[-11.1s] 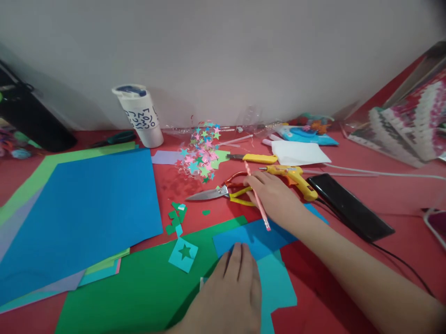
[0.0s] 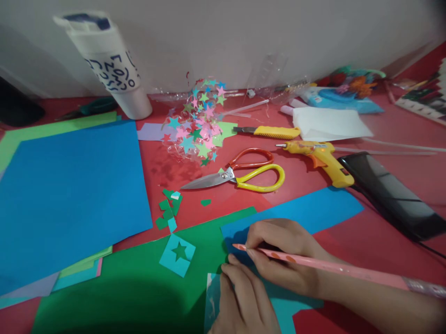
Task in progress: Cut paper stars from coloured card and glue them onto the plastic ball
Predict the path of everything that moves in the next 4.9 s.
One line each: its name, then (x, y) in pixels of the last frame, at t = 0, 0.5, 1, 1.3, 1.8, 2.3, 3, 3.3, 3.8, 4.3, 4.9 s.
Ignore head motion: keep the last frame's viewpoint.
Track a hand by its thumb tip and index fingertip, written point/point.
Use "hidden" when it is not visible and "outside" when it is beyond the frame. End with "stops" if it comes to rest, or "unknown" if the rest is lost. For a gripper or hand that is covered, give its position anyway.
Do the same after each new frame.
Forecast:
pink pencil: (328, 266) (327, 261) (313, 233) (342, 249) (341, 249) (343, 249) (346, 247) (345, 248) (345, 246) (346, 247) (350, 251)
teal card sheet: (279, 302) (279, 302) (274, 297) stops
right hand: (254, 245)/(256, 262) (253, 244)/(253, 257) (243, 224)/(242, 226) (262, 236)/(262, 243) (265, 234)/(266, 249) (263, 233)/(266, 248) (258, 225)/(264, 238) (257, 225)/(265, 239) (259, 226)/(265, 237) (268, 229)/(273, 239) (271, 235)/(282, 241)

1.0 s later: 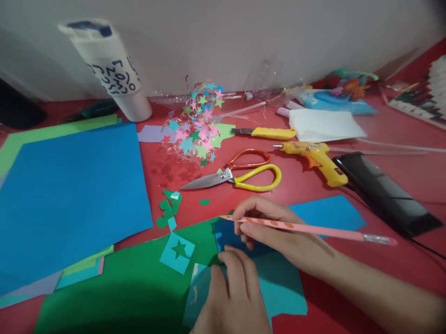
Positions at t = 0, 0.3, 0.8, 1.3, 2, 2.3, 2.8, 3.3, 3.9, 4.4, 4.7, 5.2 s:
pink pencil: (307, 229) (334, 244) (333, 244) (335, 244) (338, 242) (337, 243) (337, 241) (339, 242) (343, 246) (341, 248) (339, 249) (335, 255)
right hand: (241, 222)/(240, 223) (259, 234)/(260, 240) (263, 231)/(263, 245) (260, 231)/(263, 244) (256, 223)/(261, 235) (255, 223)/(262, 237) (256, 224)/(262, 234) (265, 227)/(270, 236) (268, 233)/(278, 238) (271, 234)/(278, 242) (267, 232)/(272, 242) (251, 232)/(257, 244)

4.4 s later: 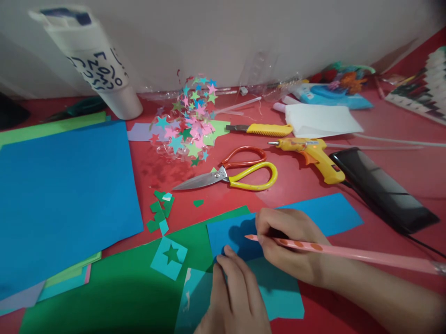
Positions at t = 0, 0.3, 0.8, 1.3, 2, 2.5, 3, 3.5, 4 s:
pink pencil: (338, 250) (336, 251) (333, 260) (330, 262) (336, 257) (339, 252) (338, 255) (335, 272) (335, 259)
right hand: (266, 236)/(273, 245) (262, 233)/(267, 244) (245, 234)/(252, 247) (241, 233)/(247, 244) (257, 227)/(263, 240) (261, 228)/(267, 238) (261, 228)/(269, 241) (258, 240)/(261, 257) (255, 237)/(258, 250)

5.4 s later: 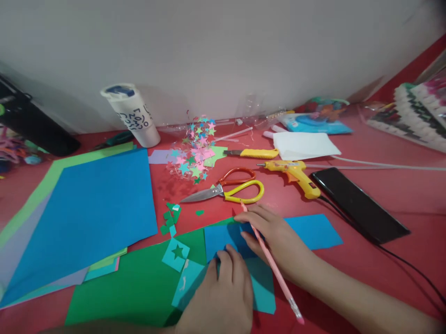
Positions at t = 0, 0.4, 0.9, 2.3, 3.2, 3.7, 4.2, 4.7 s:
pink pencil: (271, 262) (265, 261) (274, 248) (222, 229) stops
scissors with yellow and red handles: (222, 190) (222, 190) (222, 190) hidden (241, 216) (244, 216) (277, 196) (287, 123)
long blue card strip: (287, 232) (294, 243) (272, 236) (196, 49) (246, 105) (294, 116) (265, 189) (265, 189)
small blue card piece: hidden hidden hidden hidden hidden hidden (212, 200) (212, 183)
teal card sheet: (255, 287) (253, 288) (222, 273) stops
left hand: (244, 284)/(242, 257) (233, 275)/(237, 259) (218, 237)/(216, 236) (134, 147)/(122, 152) (175, 169)/(174, 166) (195, 180)/(191, 183) (218, 201)/(217, 200) (214, 175)/(209, 175)
right hand: (245, 229)/(233, 223) (248, 229)/(235, 226) (250, 216)/(238, 216) unknown

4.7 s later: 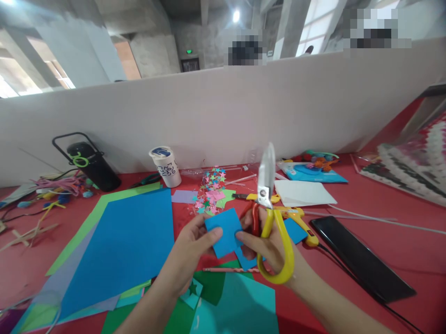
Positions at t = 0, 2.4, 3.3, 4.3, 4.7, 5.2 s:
scissors with yellow and red handles: (266, 204) hidden (232, 252) (233, 255) (234, 257) (246, 237)
small blue card piece: (225, 232) (182, 199) (200, 210) (204, 228) (205, 237) (217, 248)
left hand: (227, 228)/(223, 225) (187, 210)/(185, 213) (206, 221)/(204, 225) (202, 221)/(201, 227) (202, 226)/(201, 229) (213, 241)/(213, 237)

